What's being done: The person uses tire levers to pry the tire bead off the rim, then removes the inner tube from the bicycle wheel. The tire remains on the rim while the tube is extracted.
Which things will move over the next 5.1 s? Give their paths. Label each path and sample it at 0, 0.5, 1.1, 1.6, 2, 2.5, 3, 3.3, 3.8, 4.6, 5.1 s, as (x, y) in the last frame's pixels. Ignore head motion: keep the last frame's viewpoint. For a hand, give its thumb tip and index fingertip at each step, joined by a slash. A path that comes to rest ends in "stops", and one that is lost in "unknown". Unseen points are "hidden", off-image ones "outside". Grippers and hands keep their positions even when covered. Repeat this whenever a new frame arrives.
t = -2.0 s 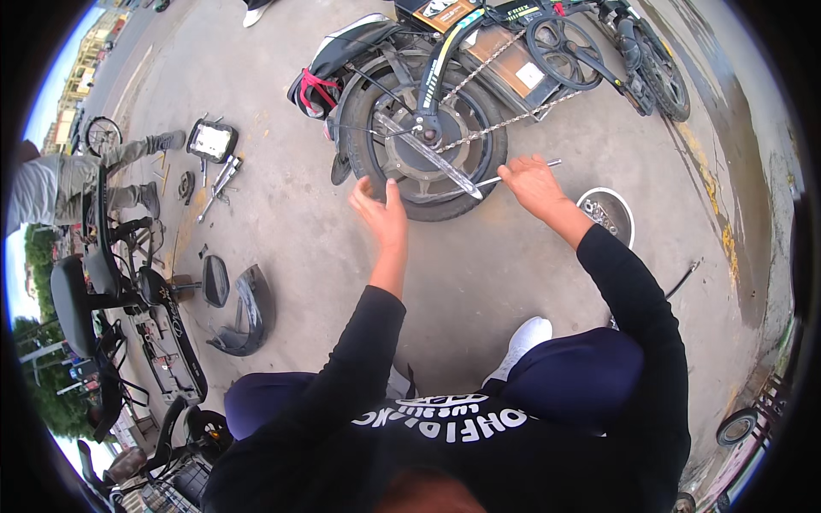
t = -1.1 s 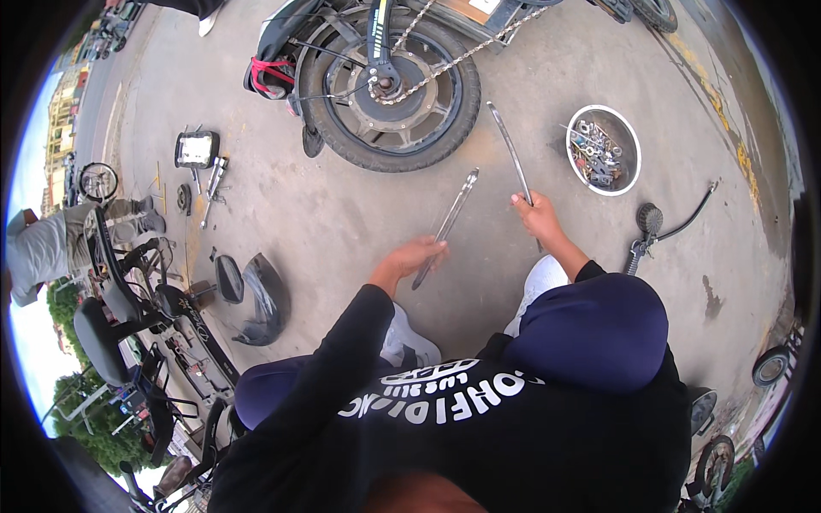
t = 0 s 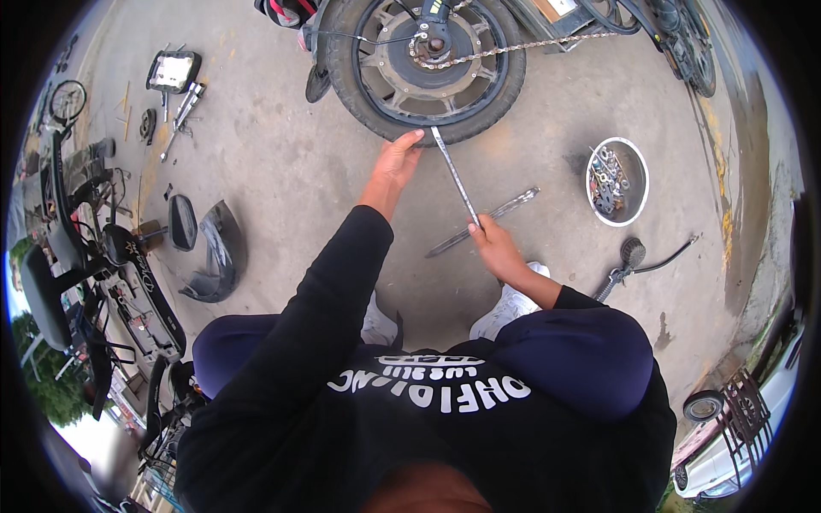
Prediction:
round steel tire lever: (464, 196) (461, 201) (475, 66) (457, 158) (485, 184) (480, 190) (462, 72) (471, 102) (489, 187) (461, 61) (509, 155)
left hand: (421, 131)/(414, 123) (423, 135)/(415, 124) (430, 130)/(422, 121) (370, 102)/(366, 98) (422, 125)/(412, 115) (424, 133)/(416, 119) (434, 131)/(426, 120) (383, 114)/(375, 111) (427, 129)/(419, 122) (434, 123)/(427, 118) (397, 115)/(386, 113)
right hand: (472, 225)/(473, 224) (456, 222)/(458, 228) (507, 34)/(513, 29) (492, 185)/(501, 182) (510, 220)/(515, 212) (496, 224)/(497, 209) (499, 24)/(503, 15) (522, 97)/(533, 96) (513, 237)/(512, 215) (479, 10)/(485, 3) (541, 197)/(548, 205)

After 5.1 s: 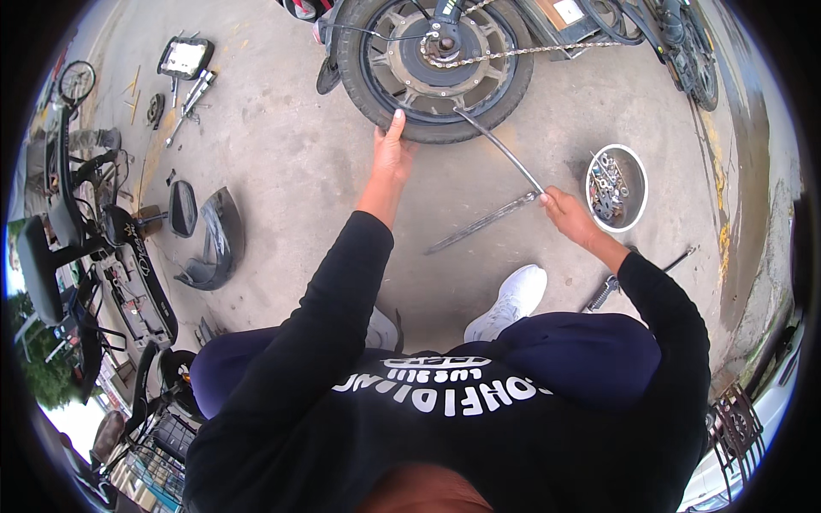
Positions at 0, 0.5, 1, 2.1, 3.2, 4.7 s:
round steel tire lever: (511, 156) (475, 186) (485, 177) (511, 190) (523, 153) (494, 179)
left hand: (402, 112)/(392, 110) (430, 130)/(422, 117) (431, 131)/(423, 118) (417, 118)/(411, 120) (445, 131)/(437, 124) (422, 118)/(413, 110)
right hand: (541, 198)/(548, 207) (498, 235)/(499, 208) (515, 221)/(510, 213) (533, 234)/(533, 220) (562, 182)/(555, 172) (517, 217)/(515, 193)

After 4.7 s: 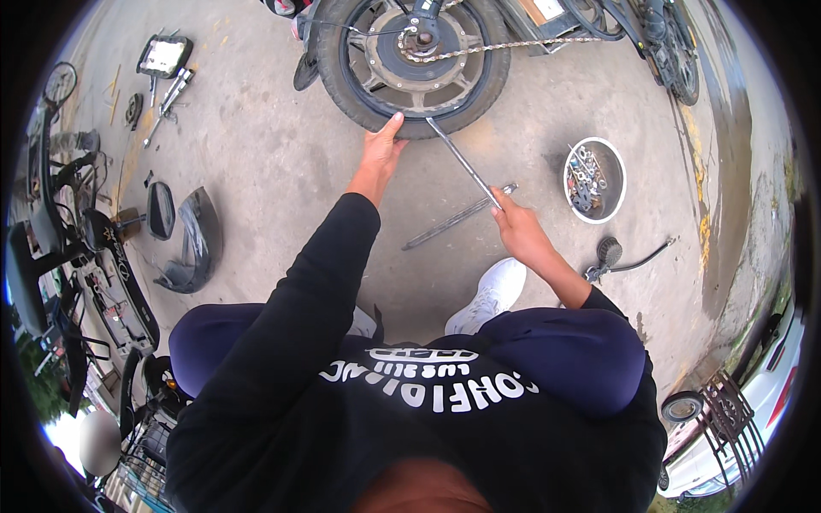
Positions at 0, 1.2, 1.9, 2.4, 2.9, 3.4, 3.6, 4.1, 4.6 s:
round steel tire lever: (472, 173) (457, 227) stops
left hand: (401, 114)/(392, 106) (399, 114)/(398, 117) (418, 134)/(407, 128) (365, 133)/(379, 105) (406, 140)/(406, 115) (398, 143)/(401, 124) (393, 139)/(397, 122) (432, 145)/(432, 123) (425, 146)/(426, 129)
right hand: (495, 210)/(493, 187) (468, 172)/(461, 163) (461, 134)/(449, 117) (481, 122)/(470, 111) (450, 137)/(443, 111) (439, 143)/(435, 125) (478, 115)/(468, 95) (474, 120)/(468, 107) (455, 134)/(446, 123)

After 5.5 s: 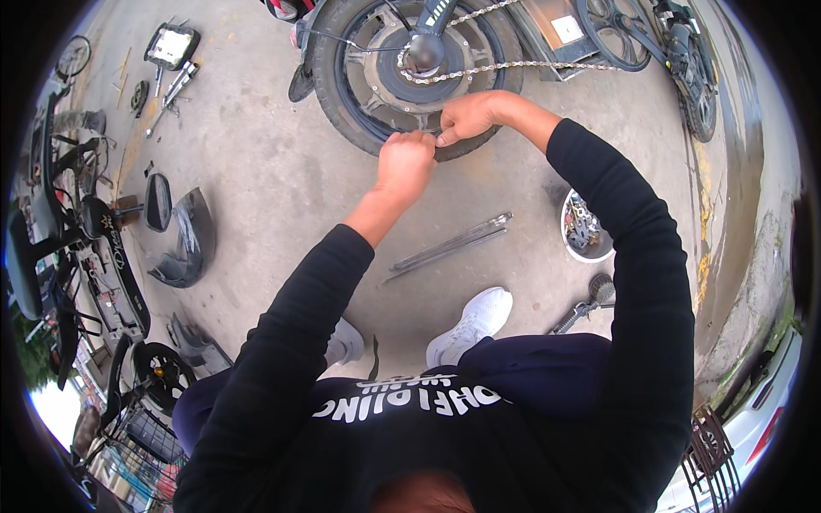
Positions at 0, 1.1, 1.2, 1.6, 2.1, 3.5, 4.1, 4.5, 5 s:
black rubber inner tube: hidden hidden hidden hidden hidden (453, 115) (455, 133) (438, 133) (443, 142)
left hand: (431, 164)/(429, 152) (434, 154)/(437, 152) (434, 154)/(437, 151) (433, 159)/(436, 155) (437, 160)/(434, 147) (415, 157)/(408, 140) (412, 158)/(402, 143) (413, 156)/(407, 139) (416, 150)/(414, 130)
right hand: (442, 143)/(461, 137) (476, 121)/(470, 121) (476, 121)/(469, 120) (440, 120)/(432, 119) (451, 131)/(469, 126) (441, 117)/(465, 135) (467, 155)/(483, 162) (456, 122)/(442, 109) (443, 156)/(457, 150)

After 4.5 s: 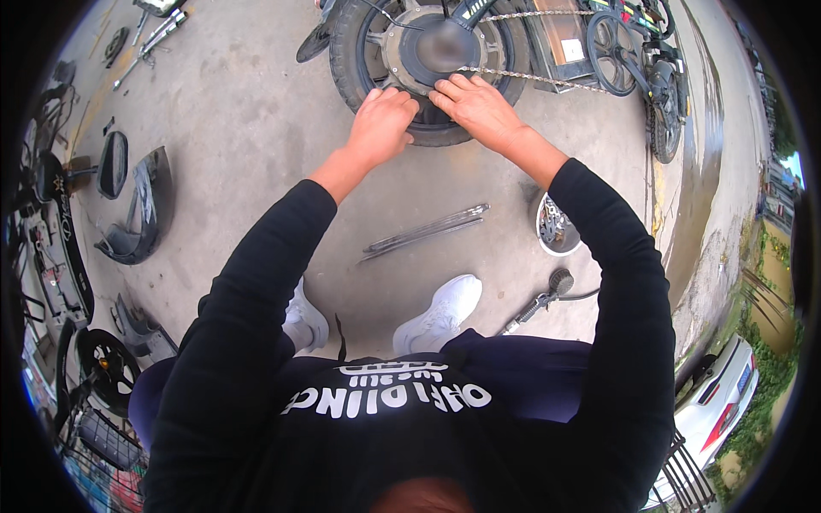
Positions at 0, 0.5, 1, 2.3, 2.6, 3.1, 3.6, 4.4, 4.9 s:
black rubber inner tube: (436, 118) (441, 128) (456, 135) (432, 131) (417, 117) (439, 125) (436, 74) (416, 119) (437, 75)
left hand: (408, 136)/(408, 119) (409, 132)/(411, 112) (416, 121)/(421, 114) (372, 108)/(344, 110) (379, 104)/(350, 108) (380, 104)/(350, 105) (382, 103)/(341, 104) (382, 103)/(353, 108) (384, 102)/(335, 110)
right hand: (457, 111)/(446, 97) (442, 141)/(456, 137) (482, 159)/(476, 141) (421, 122)/(426, 127) (436, 123)/(437, 122) (384, 106)/(398, 120) (440, 79)/(436, 93) (369, 67)/(377, 83) (424, 77)/(426, 90)

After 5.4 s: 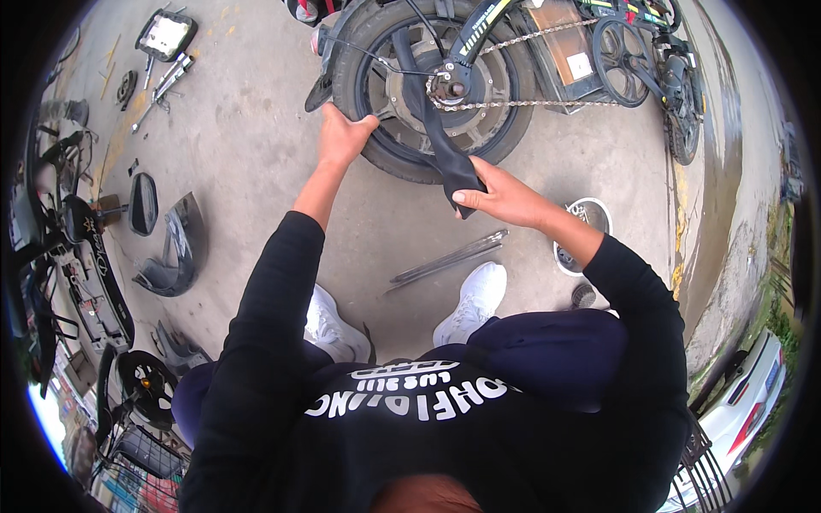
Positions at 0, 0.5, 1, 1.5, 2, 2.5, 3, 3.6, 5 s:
black rubber inner tube: (446, 151) (445, 108) (444, 130) (403, 149) (377, 127) (354, 98) (331, 107) (373, 104) hidden
left hand: (375, 116)/(343, 112) (389, 134)/(346, 123) (392, 141)/(346, 133) (394, 149)/(375, 153) (392, 165)/(373, 166) (388, 158)/(371, 158) (375, 140)/(352, 135) (379, 113)/(372, 98) (394, 183)/(412, 147)
right hand: (453, 197)/(451, 177) (476, 102)/(463, 118) (459, 170)/(457, 117) (452, 171)/(448, 146) (436, 153)/(426, 151) (384, 143)/(388, 144) (484, 176)/(482, 156) (450, 187)/(455, 165) (421, 184)/(418, 171)

